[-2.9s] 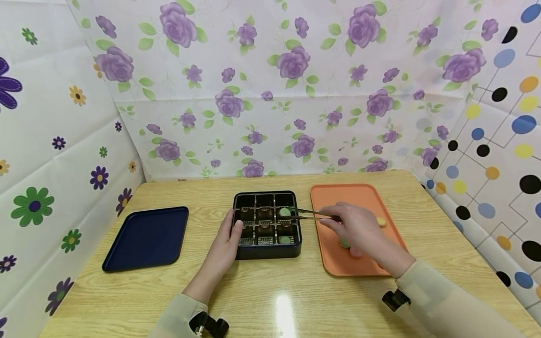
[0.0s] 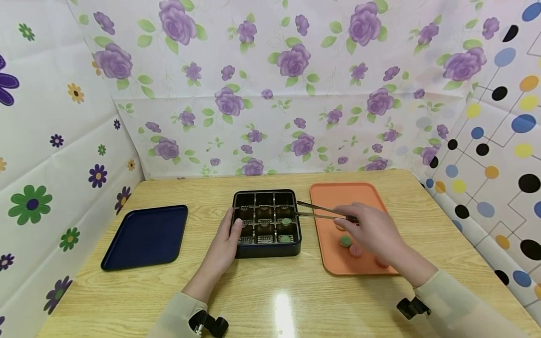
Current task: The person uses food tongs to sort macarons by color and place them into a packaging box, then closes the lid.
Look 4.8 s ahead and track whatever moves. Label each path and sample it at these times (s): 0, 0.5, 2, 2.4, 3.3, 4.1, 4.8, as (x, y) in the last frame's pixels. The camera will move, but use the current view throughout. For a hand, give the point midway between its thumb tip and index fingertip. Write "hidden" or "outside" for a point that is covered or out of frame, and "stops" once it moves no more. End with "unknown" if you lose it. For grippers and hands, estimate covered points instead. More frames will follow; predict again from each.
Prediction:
metal food tongs: (326, 213) (341, 216) (369, 235) (373, 240) (377, 245) stops
right hand: (329, 216) (344, 219) (371, 238) (374, 242) (376, 249) stops

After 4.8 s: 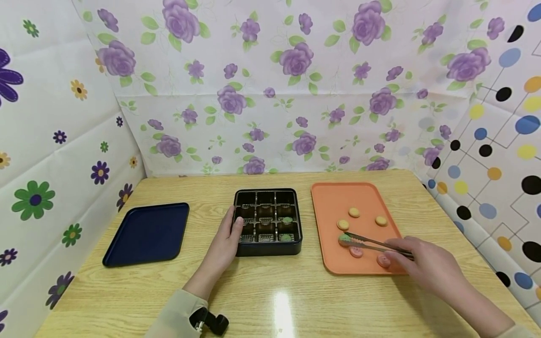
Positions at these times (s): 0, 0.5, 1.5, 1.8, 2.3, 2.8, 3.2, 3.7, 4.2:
metal food tongs: (377, 245) (372, 239) (350, 220) (343, 214) (333, 206) (323, 199) (316, 197) (312, 196) (309, 198)
green macaron: (345, 238) (341, 231) (320, 215) (314, 210) (304, 201) (295, 195) (289, 193) (286, 194) (284, 196)
right hand: (377, 248) (372, 241) (352, 223) (345, 217) (335, 209) (325, 202) (318, 198) (313, 198) (310, 200)

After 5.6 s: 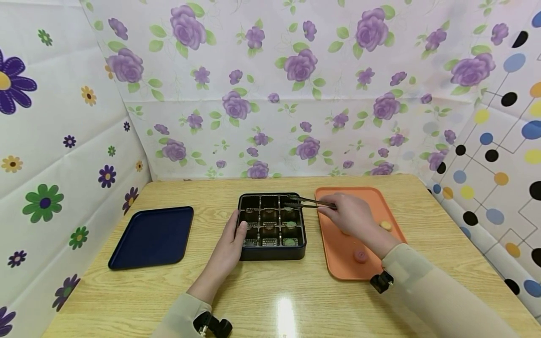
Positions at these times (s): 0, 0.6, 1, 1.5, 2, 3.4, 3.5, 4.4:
metal food tongs: (311, 203) (314, 204) (320, 205) (328, 209) (341, 214) (372, 233) (375, 235) (387, 252)
right hand: (313, 206) (316, 205) (321, 209) (330, 212) (343, 217) (372, 235) (377, 238) (386, 253)

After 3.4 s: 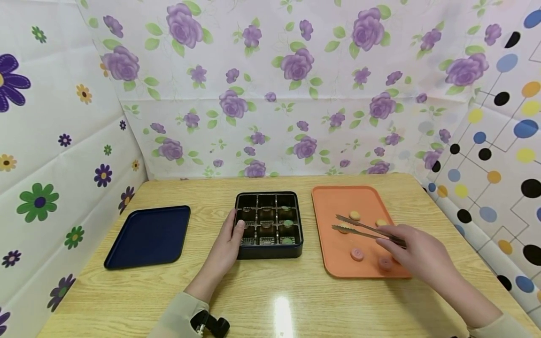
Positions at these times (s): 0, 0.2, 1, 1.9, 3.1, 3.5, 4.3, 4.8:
metal food tongs: (368, 231) (372, 233) (383, 249) (390, 260) (393, 262) (393, 262) (390, 258) (376, 248)
pink macaron: (357, 253) (357, 253) (357, 253) (357, 253) (357, 252) (357, 252) (354, 249) (339, 239)
right hand: (368, 233) (373, 236) (382, 251) (390, 260) (393, 262) (394, 264) (388, 260) (375, 249)

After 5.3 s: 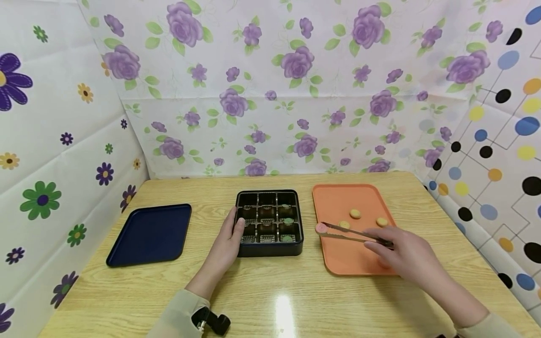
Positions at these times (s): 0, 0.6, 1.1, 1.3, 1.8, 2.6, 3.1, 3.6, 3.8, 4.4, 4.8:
metal food tongs: (355, 236) (332, 230) (312, 231) (306, 231) (297, 234) (295, 235) (296, 234) (295, 233) (296, 233) (303, 231) (316, 229)
pink macaron: (321, 228) (298, 225) (279, 228) (274, 229) (266, 231) (265, 233) (265, 231) (266, 231) (265, 235) stops
right hand: (357, 236) (334, 232) (315, 232) (310, 232) (301, 233) (299, 234) (300, 232) (299, 233) (299, 233) (306, 231) (321, 230)

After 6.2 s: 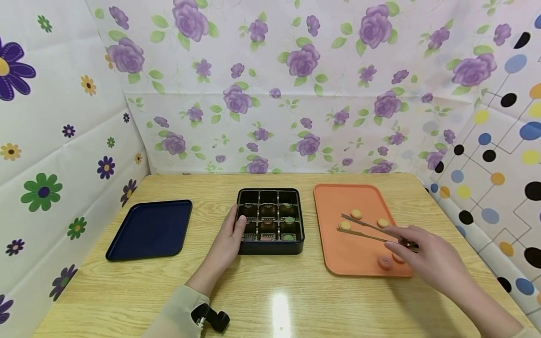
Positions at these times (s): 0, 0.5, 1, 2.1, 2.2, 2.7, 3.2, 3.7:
metal food tongs: (377, 233) (396, 239) (410, 246) (426, 263) (428, 264) (427, 266) (425, 267) (423, 265)
right hand: (376, 234) (394, 241) (409, 246) (425, 262) (426, 263) (426, 266) (424, 266) (422, 264)

